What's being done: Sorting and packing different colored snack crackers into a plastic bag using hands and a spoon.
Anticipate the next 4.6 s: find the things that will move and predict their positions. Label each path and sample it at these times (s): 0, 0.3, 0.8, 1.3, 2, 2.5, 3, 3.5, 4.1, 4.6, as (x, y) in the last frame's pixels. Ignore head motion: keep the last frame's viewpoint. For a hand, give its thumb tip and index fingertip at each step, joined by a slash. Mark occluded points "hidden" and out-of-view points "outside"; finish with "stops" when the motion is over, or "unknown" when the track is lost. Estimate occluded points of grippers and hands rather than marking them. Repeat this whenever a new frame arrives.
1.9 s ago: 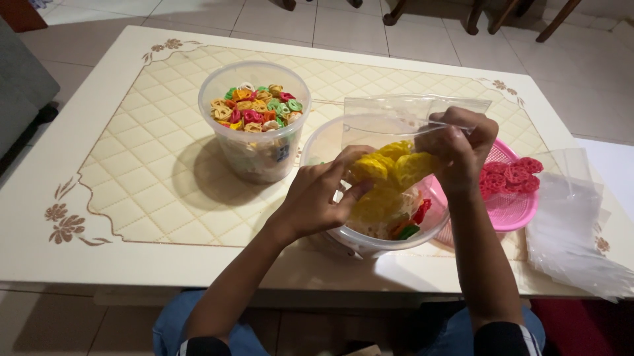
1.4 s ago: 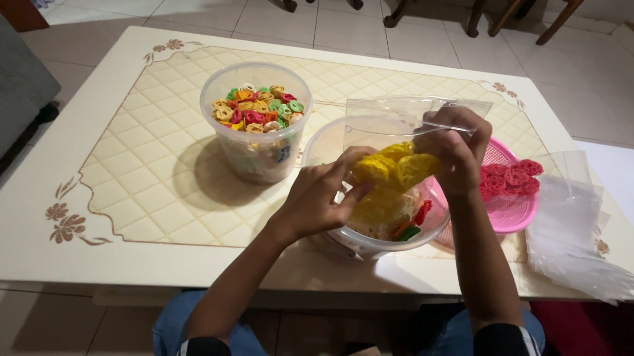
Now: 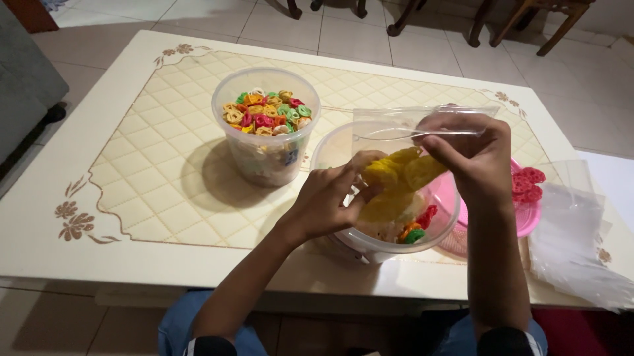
clear bag of yellow crackers: (404, 168) (399, 181) (386, 221) (391, 240) (394, 231) (396, 237) (400, 236) stops
left hand: (378, 193)/(382, 157) (383, 205)/(388, 162) (378, 224)/(376, 209) (385, 242)/(381, 229) (382, 238)/(380, 219) (387, 241)/(381, 229) (390, 252)/(386, 243) (388, 246)/(384, 238) (380, 245)/(378, 233) (381, 242)/(379, 236)
right hand: (411, 137)/(419, 132) (410, 156)/(419, 152) (385, 221)/(395, 216) (385, 241)/(396, 234) (399, 232)/(410, 230) (404, 243)/(412, 239) (406, 255)/(410, 249) (410, 253)/(416, 245) stops

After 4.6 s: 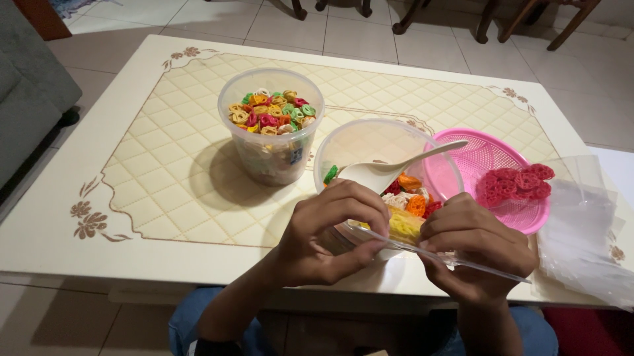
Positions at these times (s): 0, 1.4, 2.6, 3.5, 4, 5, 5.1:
clear bag of yellow crackers: (404, 232) (402, 228) (509, 169) (516, 166) stops
clear plastic bag: hidden hidden hidden hidden (588, 224) (540, 184) (528, 187)
left hand: (386, 242)/(384, 236) (370, 235)/(363, 227) (364, 202)/(359, 176) (389, 225)/(362, 228) (390, 232)/(364, 230) (425, 225)/(422, 205) (432, 236)/(428, 214)
right hand: (417, 251)/(425, 244) (419, 250)/(427, 244) (560, 145)/(577, 144) (538, 231)/(566, 223) (583, 250)/(579, 236) (557, 202)/(556, 204) (549, 208)/(552, 202)

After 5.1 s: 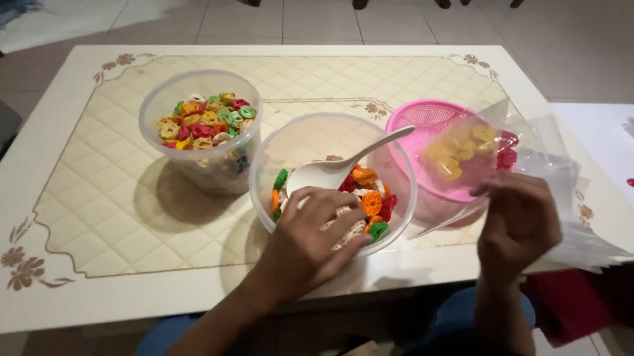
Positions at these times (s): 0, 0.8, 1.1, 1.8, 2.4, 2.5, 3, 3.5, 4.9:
clear plastic bag: (471, 168) (406, 278) (406, 300) (370, 288) (375, 290) (370, 291) (372, 284) (369, 294) (367, 300)
left hand: (370, 240)/(363, 216) (396, 354)/(411, 254) (353, 308)/(380, 259) (373, 280)/(372, 270) (378, 294)/(353, 292) (380, 305)/(345, 295) (362, 282)/(343, 283) outside/(375, 264) outside/(353, 272)
right hand: (494, 188)/(494, 183) (429, 255)/(412, 224) (439, 274)/(409, 249) (399, 256)/(428, 264) (396, 300)/(410, 263) (396, 301)/(406, 262) (396, 295)/(407, 277) (411, 330)/(390, 320) (466, 319)/(434, 320)

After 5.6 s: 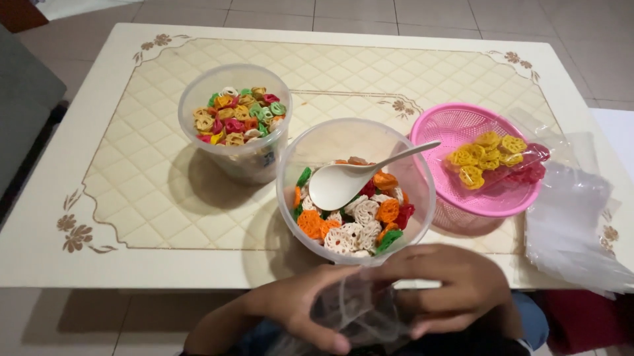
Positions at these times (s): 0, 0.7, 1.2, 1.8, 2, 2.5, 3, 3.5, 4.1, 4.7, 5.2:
clear plastic bag: (352, 311) (267, 146) (286, 150) (300, 153) (302, 154) (307, 148) (307, 147) (305, 147) (309, 143) (304, 134) (282, 116)
white plastic spoon: (363, 172) (354, 165) (358, 182) (366, 184) (367, 194) (363, 159) (361, 207) (375, 200) (397, 133) (372, 185) (354, 189)
green round cracker: hidden hidden hidden hidden (340, 235) (340, 235) (353, 222) (345, 215) (340, 142) (302, 135) hidden
left hand: (343, 349)/(383, 286) (310, 193)/(265, 103) (333, 181)/(292, 106) (335, 182)/(310, 105) (338, 188)/(312, 104) (342, 194)/(315, 103) (343, 190)/(316, 102) (343, 186)/(311, 105) (351, 177)/(311, 101) (351, 176)/(298, 86) (329, 152)/(256, 75)
right hand: (413, 331)/(398, 301) (382, 164)/(379, 151) (383, 178)/(377, 175) (392, 175)/(389, 177) (388, 184)/(387, 186) (396, 161)/(394, 159) (393, 195)/(383, 191) (409, 191)/(406, 186) (433, 138)/(441, 137) (399, 181)/(400, 176) (373, 178)/(379, 179)

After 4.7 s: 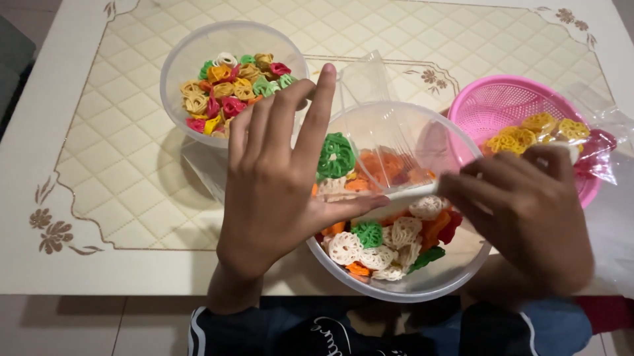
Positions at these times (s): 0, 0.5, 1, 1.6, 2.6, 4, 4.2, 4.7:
clear plastic bag: (332, 143) (305, 128) (319, 145) (313, 149) (310, 137) (323, 157) stops
white plastic spoon: (408, 196) (385, 201) (393, 224) (407, 214) (409, 138) (353, 191) (349, 198) (355, 196)
green round cracker: (335, 156) hidden hidden (206, 215) hidden hidden hidden hidden
green round cracker: (368, 234) (368, 234) (365, 258) (371, 235) (299, 155) hidden hidden hidden
left hand: (395, 201)/(326, 73) (374, 180)/(263, 62) (382, 204)/(316, 79) (355, 192)/(315, 94) (374, 185)/(299, 69) (387, 212)/(327, 91) (387, 217)/(328, 92) (387, 217)/(321, 91)
right hand: (445, 194)/(448, 188) (412, 190)/(419, 191) (416, 207)/(427, 207) (444, 218)/(434, 198) (462, 143)/(452, 132) (413, 202)/(408, 193) (419, 198)/(401, 182) (421, 202)/(419, 201)

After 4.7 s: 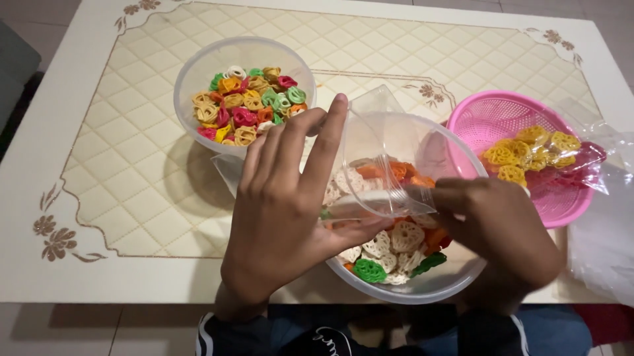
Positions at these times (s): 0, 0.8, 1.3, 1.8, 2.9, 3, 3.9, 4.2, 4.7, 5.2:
clear plastic bag: (337, 161) (339, 163) (326, 161) (330, 169) (321, 166) (320, 161) (317, 165) (322, 166) (322, 171) (324, 172)
white plastic spoon: (362, 205) (354, 201) (406, 215) (360, 211) (458, 122) (466, 121) (360, 199) (356, 199) (384, 226) (461, 126)
green round cracker: hidden hidden (333, 224) (337, 227) (386, 160) (324, 167) hidden hidden hidden hidden
green round cracker: (369, 270) (369, 270) (369, 270) (369, 270) (369, 270) (369, 270) (369, 270) (369, 270) (355, 264) (415, 143)
left hand: (400, 220)/(340, 102) (403, 224)/(345, 102) (389, 230)/(331, 104) (391, 233)/(334, 107) (381, 204)/(330, 96) (379, 202)/(323, 92) (377, 210)/(323, 100) (377, 209)/(327, 102) (376, 214)/(328, 102) (373, 212)/(334, 110)
right hand: (426, 210)/(424, 209) (396, 196)/(416, 190) (457, 195)/(426, 201) (418, 209)/(420, 212) (520, 128)/(511, 123) (515, 136)/(511, 130) (419, 184)/(421, 183) (415, 194)/(421, 190) (407, 208)/(424, 207) (499, 131)/(495, 124)

